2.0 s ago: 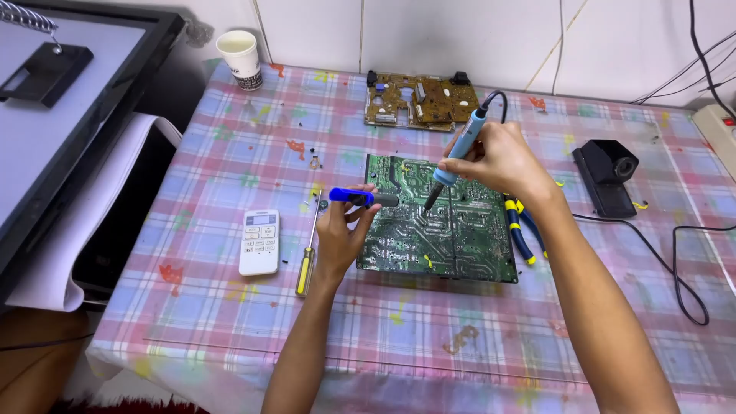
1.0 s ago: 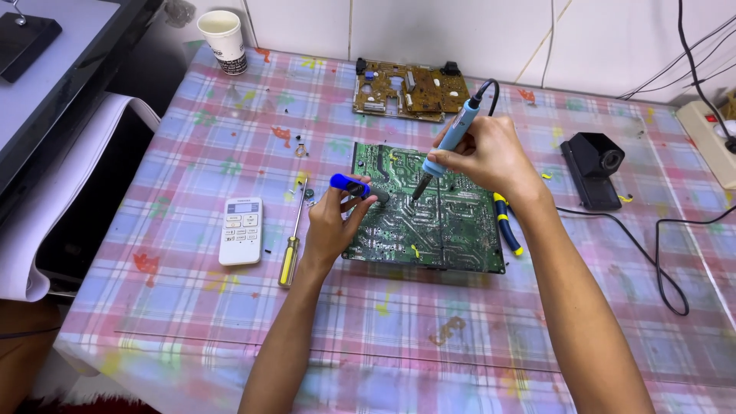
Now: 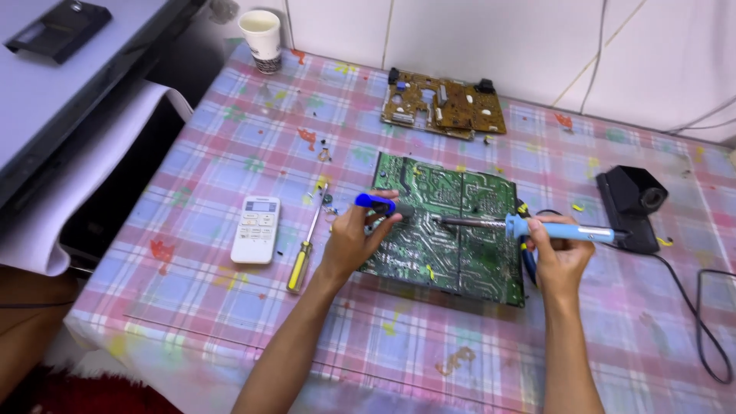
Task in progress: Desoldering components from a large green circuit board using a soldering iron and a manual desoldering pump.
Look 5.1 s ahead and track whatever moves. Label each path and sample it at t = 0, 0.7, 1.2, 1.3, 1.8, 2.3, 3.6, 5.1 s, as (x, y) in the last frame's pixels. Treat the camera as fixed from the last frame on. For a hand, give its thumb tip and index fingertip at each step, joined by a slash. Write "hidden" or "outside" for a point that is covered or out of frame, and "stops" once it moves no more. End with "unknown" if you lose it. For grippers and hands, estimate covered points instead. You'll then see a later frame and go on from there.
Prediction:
light blue soldering iron: (527, 228) (538, 235) (537, 232) (535, 225) (508, 165) (484, 152) stops
blue and grey desoldering pump: (384, 207) (388, 208) (388, 207) (388, 207) (374, 202) (371, 199) stops
left hand: (402, 215)/(390, 199) (402, 222)/(390, 201) (401, 222)/(389, 200) (401, 223)/(389, 200) (389, 209)/(376, 193) (387, 213)/(372, 190) stops
right hand: (530, 218)/(535, 218) (548, 226)/(551, 232) (546, 225)/(549, 229) (545, 214)/(550, 220) (501, 162)/(510, 171) (471, 155)/(482, 157) (472, 159)/(475, 156) (471, 156)/(482, 158)

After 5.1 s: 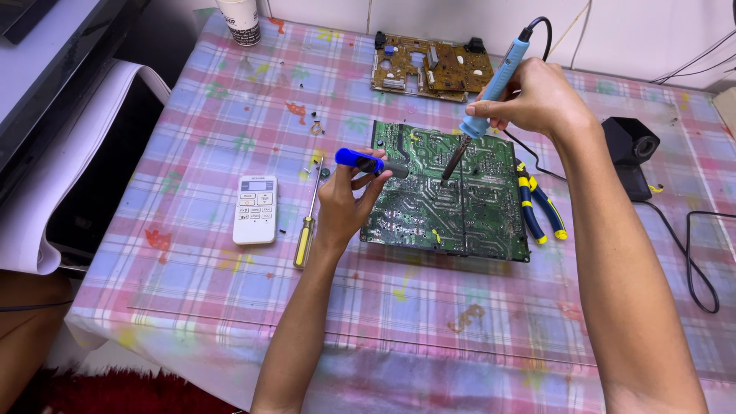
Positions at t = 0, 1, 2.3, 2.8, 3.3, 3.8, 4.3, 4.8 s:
light blue soldering iron: (483, 109) (492, 111) (536, 189) (554, 196) (557, 195) (538, 197) stops
blue and grey desoldering pump: (371, 163) (400, 179) (414, 185) (436, 179) (453, 121) (314, 148) (338, 167) (330, 153)
left hand: (389, 177)/(371, 154) (414, 186)/(397, 169) (428, 194)/(418, 176) (444, 190)/(441, 170) (466, 132)/(458, 115) (336, 148)/(321, 136) (346, 169)/(349, 188) (331, 161)/(308, 165)
right hand: (472, 111)/(482, 113) (480, 117)/(483, 112) (538, 179)/(543, 181) (565, 188)/(565, 191) (567, 188)/(567, 190) (545, 189)/(546, 189) (542, 193)/(544, 193) (547, 192)/(549, 194)

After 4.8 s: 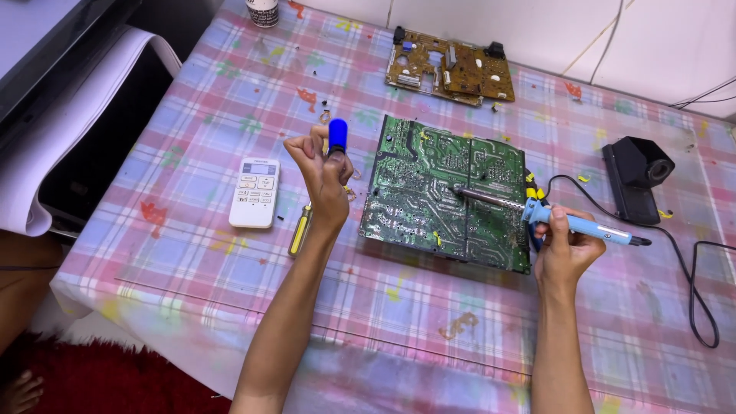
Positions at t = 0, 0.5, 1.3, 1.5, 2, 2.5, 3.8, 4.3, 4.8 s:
light blue soldering iron: (545, 214) (541, 208) (513, 116) (509, 116) (495, 115) (480, 112) (494, 118) (496, 116) (512, 123)
blue and grey desoldering pump: (337, 144) (318, 144) (318, 150) (312, 148) (334, 132) (329, 135) (395, 170) (400, 173) (405, 180)
left hand: (336, 152)/(313, 153) (329, 145)/(325, 140) (320, 139)/(331, 140) (321, 138)/(324, 135) (354, 137)/(338, 117) (348, 136)/(331, 119) (416, 188)/(401, 165) (419, 190)/(409, 167) (425, 198)/(415, 174)
right hand: (555, 207)/(556, 209) (553, 199)/(555, 206) (499, 110)/(513, 120) (497, 115)/(508, 122) (485, 116)/(495, 116) (470, 115)/(474, 114) (486, 119)/(493, 116) (483, 115)/(498, 119) (504, 117)/(511, 124)

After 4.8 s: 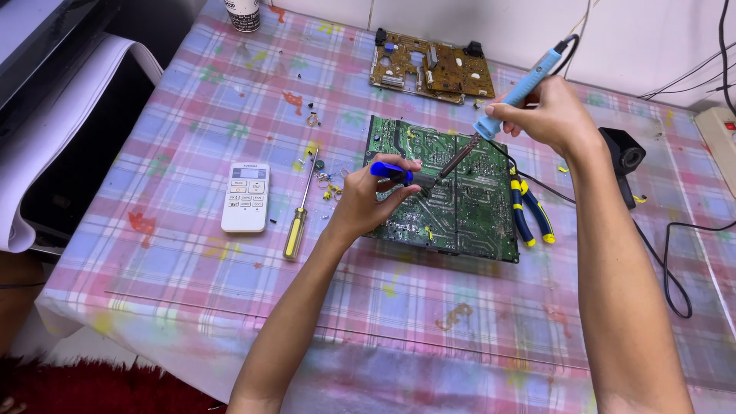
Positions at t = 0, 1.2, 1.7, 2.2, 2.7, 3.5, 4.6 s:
light blue soldering iron: (497, 116) (548, 181) (542, 186) (530, 191) stops
blue and grey desoldering pump: (399, 175) (466, 126) (412, 113) (342, 135) (318, 129) (326, 149) (322, 147)
left hand: (418, 192)/(409, 168) (473, 147)/(478, 121) (434, 127)/(419, 107) (362, 133)/(341, 117) (333, 125)/(298, 106) (335, 151)/(334, 171) (327, 144)/(315, 148)
right hand: (489, 111)/(496, 117) (561, 172)/(560, 176) (548, 176)/(551, 179) (536, 182)/(538, 182) (536, 178)/(536, 183) (533, 176)/(535, 187) (538, 176)/(543, 179)

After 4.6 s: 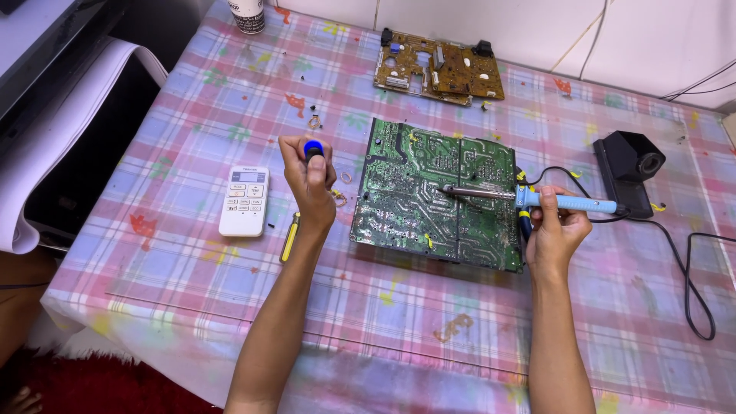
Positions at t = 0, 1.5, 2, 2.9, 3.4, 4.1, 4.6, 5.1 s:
light blue soldering iron: (534, 199) (537, 205) (535, 204) (537, 182) (535, 177) (535, 195) stops
blue and grey desoldering pump: (314, 155) (340, 158) (328, 155) (324, 157) (326, 157) (336, 150) stops
left hand: (319, 152)/(308, 156) (358, 155)/(345, 144) (353, 152)/(336, 144) (347, 152)/(330, 144) (350, 153)/(331, 145) (357, 158)/(339, 134) (351, 152)/(329, 131) (356, 150)/(331, 130)
right hand: (544, 185)/(550, 187) (557, 193)/(553, 201) (554, 194)/(551, 200) (547, 162)/(548, 180) (543, 159)/(544, 175) (549, 180)/(549, 187) (556, 182)/(554, 189) (550, 181)/(549, 189)

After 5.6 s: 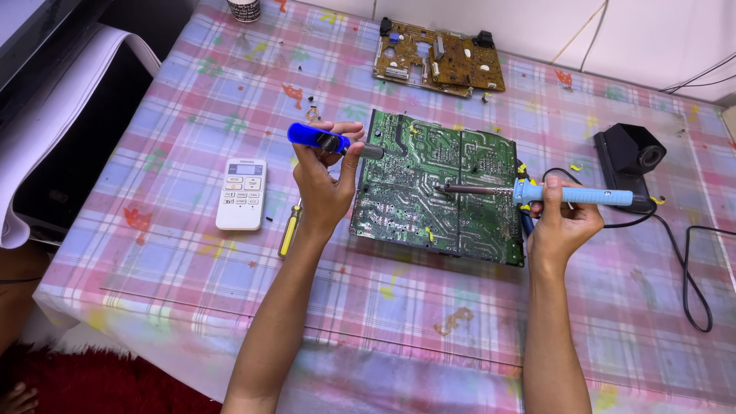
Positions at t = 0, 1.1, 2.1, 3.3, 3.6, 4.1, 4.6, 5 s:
light blue soldering iron: (537, 193) (503, 116) (506, 119) (487, 138) (505, 136) (516, 226) (527, 183) (511, 153)
blue and grey desoldering pump: (335, 143) (336, 138) (359, 140) (341, 136) (358, 145) (376, 156) (386, 160) (366, 147)
left hand: (360, 143)/(332, 126) (358, 139)/(331, 123) (378, 148)/(361, 129) (353, 136)/(331, 119) (380, 151)/(357, 128) (395, 166)/(375, 143) (403, 170)/(388, 148) (387, 152)/(364, 135)
right hand: (551, 175)/(551, 183) (486, 104)/(501, 124) (491, 108)/(506, 127) (469, 132)/(474, 134) (494, 126)/(499, 130) (511, 209)/(512, 217) (524, 170)/(527, 176) (503, 151)/(506, 143)

